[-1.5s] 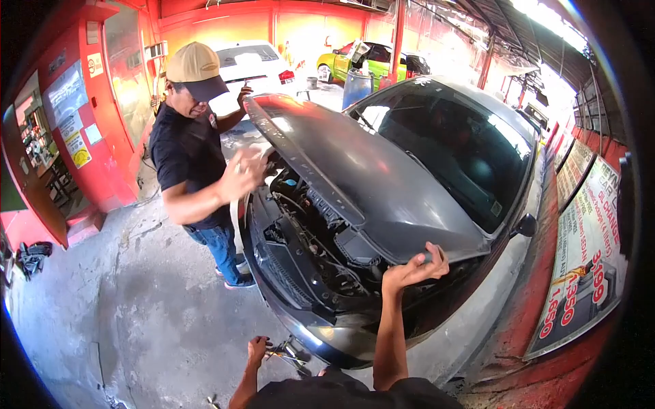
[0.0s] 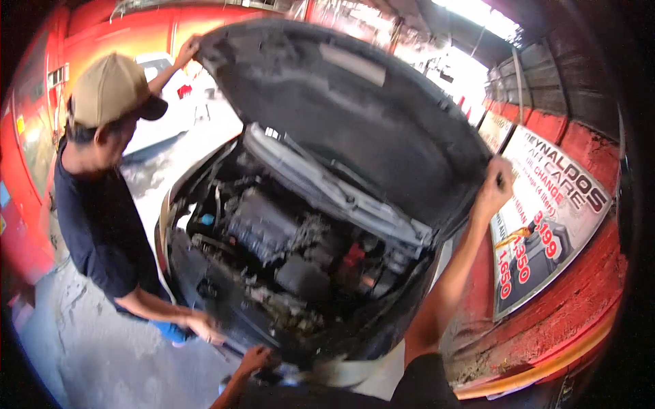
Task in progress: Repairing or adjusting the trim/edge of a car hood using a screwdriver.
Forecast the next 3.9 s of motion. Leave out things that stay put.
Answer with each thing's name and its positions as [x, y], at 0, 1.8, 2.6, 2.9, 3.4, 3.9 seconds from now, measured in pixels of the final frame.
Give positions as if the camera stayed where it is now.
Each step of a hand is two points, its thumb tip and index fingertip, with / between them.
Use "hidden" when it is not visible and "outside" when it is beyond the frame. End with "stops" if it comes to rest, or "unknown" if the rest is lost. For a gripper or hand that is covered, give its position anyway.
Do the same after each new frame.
dark gray car hood: [353, 123] [417, 170] [387, 139] [380, 134] [365, 131] [362, 120]
thin metal hood prop rod: hidden [267, 277] [226, 203] [209, 166] [201, 145] [201, 145]
left hand: [268, 350]/[268, 354] [327, 306]/[315, 302] [287, 213]/[282, 209] [228, 147]/[221, 134] [195, 238]/[194, 242] [220, 290]/[218, 286]
right hand: [491, 159]/[491, 157] [515, 149]/[516, 123] [505, 154]/[503, 143] [505, 153]/[502, 142] [503, 150]/[503, 139] [508, 156]/[508, 144]

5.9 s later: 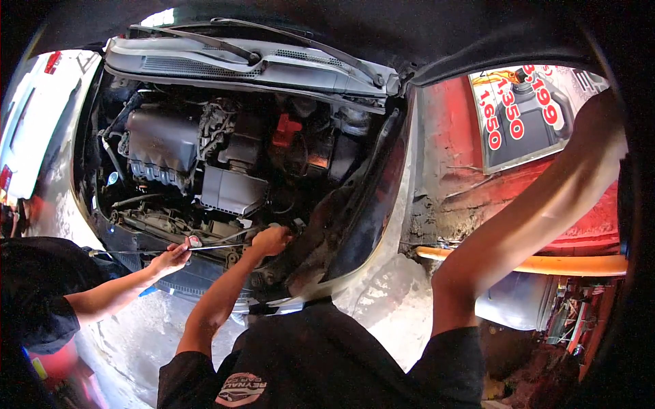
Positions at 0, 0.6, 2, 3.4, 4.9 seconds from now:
dark gray car hood: [358, 26] hidden hidden [219, 162] hidden
thin metal hood prop rod: [174, 249] [211, 237] [418, 10] hidden hidden
left hand: [289, 241]/[288, 235] [290, 242]/[290, 234] outside [286, 405]/[289, 406] [284, 372]/[280, 371]

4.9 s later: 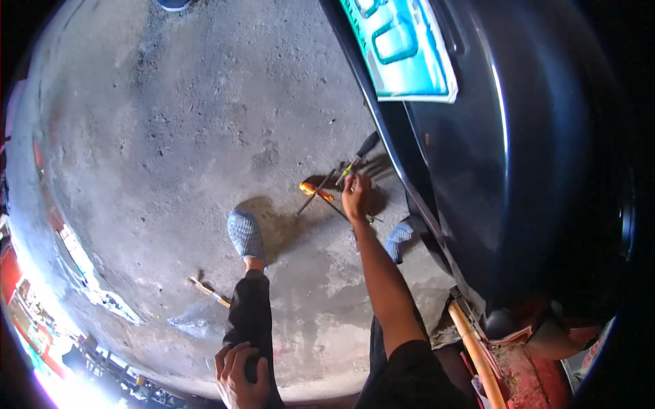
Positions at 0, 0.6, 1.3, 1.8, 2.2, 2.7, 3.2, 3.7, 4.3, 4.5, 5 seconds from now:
T-handle metal pry tool: [315, 192] [315, 192] [315, 192] [315, 192] [315, 192] [330, 205] [292, 311] [261, 307] [230, 272] [228, 269] [226, 266]
black-handled screwdriver: [336, 209] [340, 216] [333, 218] [340, 223] [332, 215] [352, 228] [305, 313] [329, 252] [315, 221] stops
orange-handled screwdriver: [315, 191] [315, 191] [315, 191] [315, 191] [315, 191] [315, 191] [315, 191] [315, 191] [315, 191] [305, 188] [292, 200]
left hand: [262, 362]/[253, 352] [266, 366]/[258, 359] [258, 360]/[253, 355] [254, 357]/[249, 352] [238, 364]/[235, 358] [241, 359]/[236, 353] [236, 318]/[222, 305] [221, 260]/[224, 281] [185, 287]/[195, 305] stops
right hand: [350, 178]/[351, 178] [347, 231]/[356, 221] [339, 244]/[339, 225] [343, 236]/[344, 233] [337, 225]/[338, 216] [327, 215]/[332, 214] [301, 257]/[293, 270] [336, 247]/[336, 248] [335, 212]/[337, 213] [348, 200]/[342, 199] [337, 208]/[343, 212]

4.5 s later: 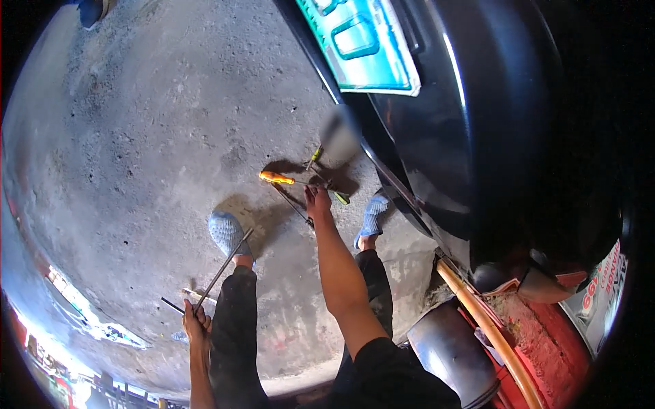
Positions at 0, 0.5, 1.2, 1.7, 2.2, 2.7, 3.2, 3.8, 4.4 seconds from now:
T-handle metal pry tool: [220, 272] [217, 269] [245, 179] [310, 8] hidden hidden hidden hidden hidden
orange-handled screwdriver: [277, 179] [268, 193] [278, 232] hidden hidden hidden hidden hidden hidden
left hand: [182, 299]/[197, 315] [180, 296]/[196, 312] [235, 182]/[247, 182] [235, 241]/[262, 237] unknown
right hand: [320, 181]/[314, 181] [310, 190]/[316, 194] [311, 202]/[306, 199] [305, 212]/[292, 200] unknown

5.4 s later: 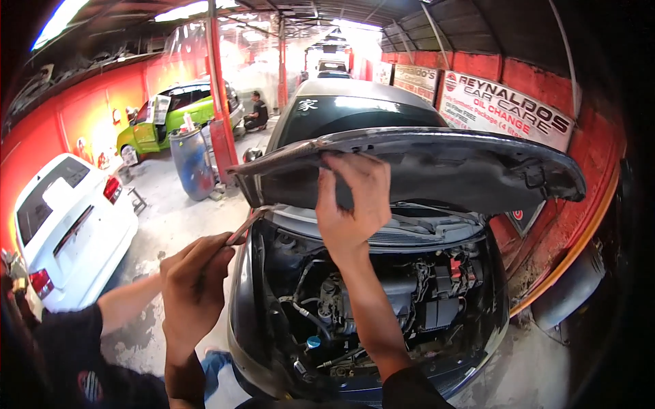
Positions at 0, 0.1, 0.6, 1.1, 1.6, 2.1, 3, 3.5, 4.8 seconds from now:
T-handle metal pry tool: [242, 229] [241, 211] [204, 210] [294, 273] [364, 318] [335, 297] [335, 301] [316, 296] [250, 200]
left hand: [219, 247]/[228, 235] [221, 238]/[228, 231] [191, 241]/[203, 238] [284, 292]/[283, 296] [352, 330]/[349, 328] [325, 318]/[321, 314] [302, 330]/[303, 322] [285, 329]/[291, 320] [235, 270]/[237, 204]
right hand: [323, 168]/[328, 158] [326, 163]/[331, 150] [339, 162]/[338, 153] [361, 158]/[361, 151] [369, 147]/[376, 138] [364, 153]/[365, 144] [330, 161]/[330, 147] [314, 162]/[315, 148] [295, 168]/[285, 158]

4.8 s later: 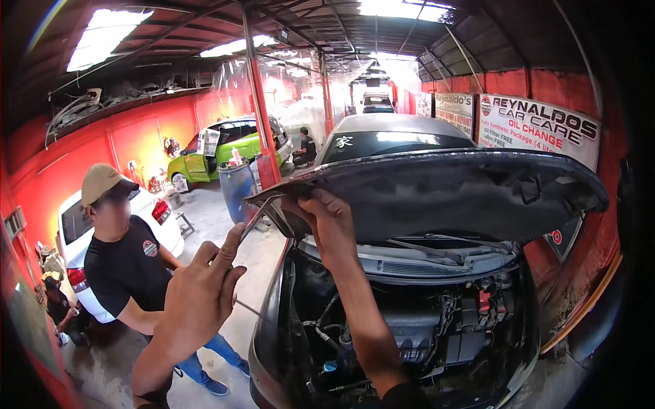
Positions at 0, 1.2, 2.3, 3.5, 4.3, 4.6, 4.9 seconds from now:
T-handle metal pry tool: [253, 222] [252, 209] [258, 200] [315, 233] [338, 226] stops
left hand: [239, 274]/[240, 223] [249, 284]/[231, 220] [221, 262]/[236, 204] [304, 268]/[314, 261] [324, 256]/[340, 251] [326, 257]/[343, 253] [325, 255]/[343, 248]
right hand: [299, 200]/[290, 192] [272, 206]/[268, 203] [273, 212]/[269, 203] [329, 198]/[329, 191] [342, 191]/[348, 184] stops

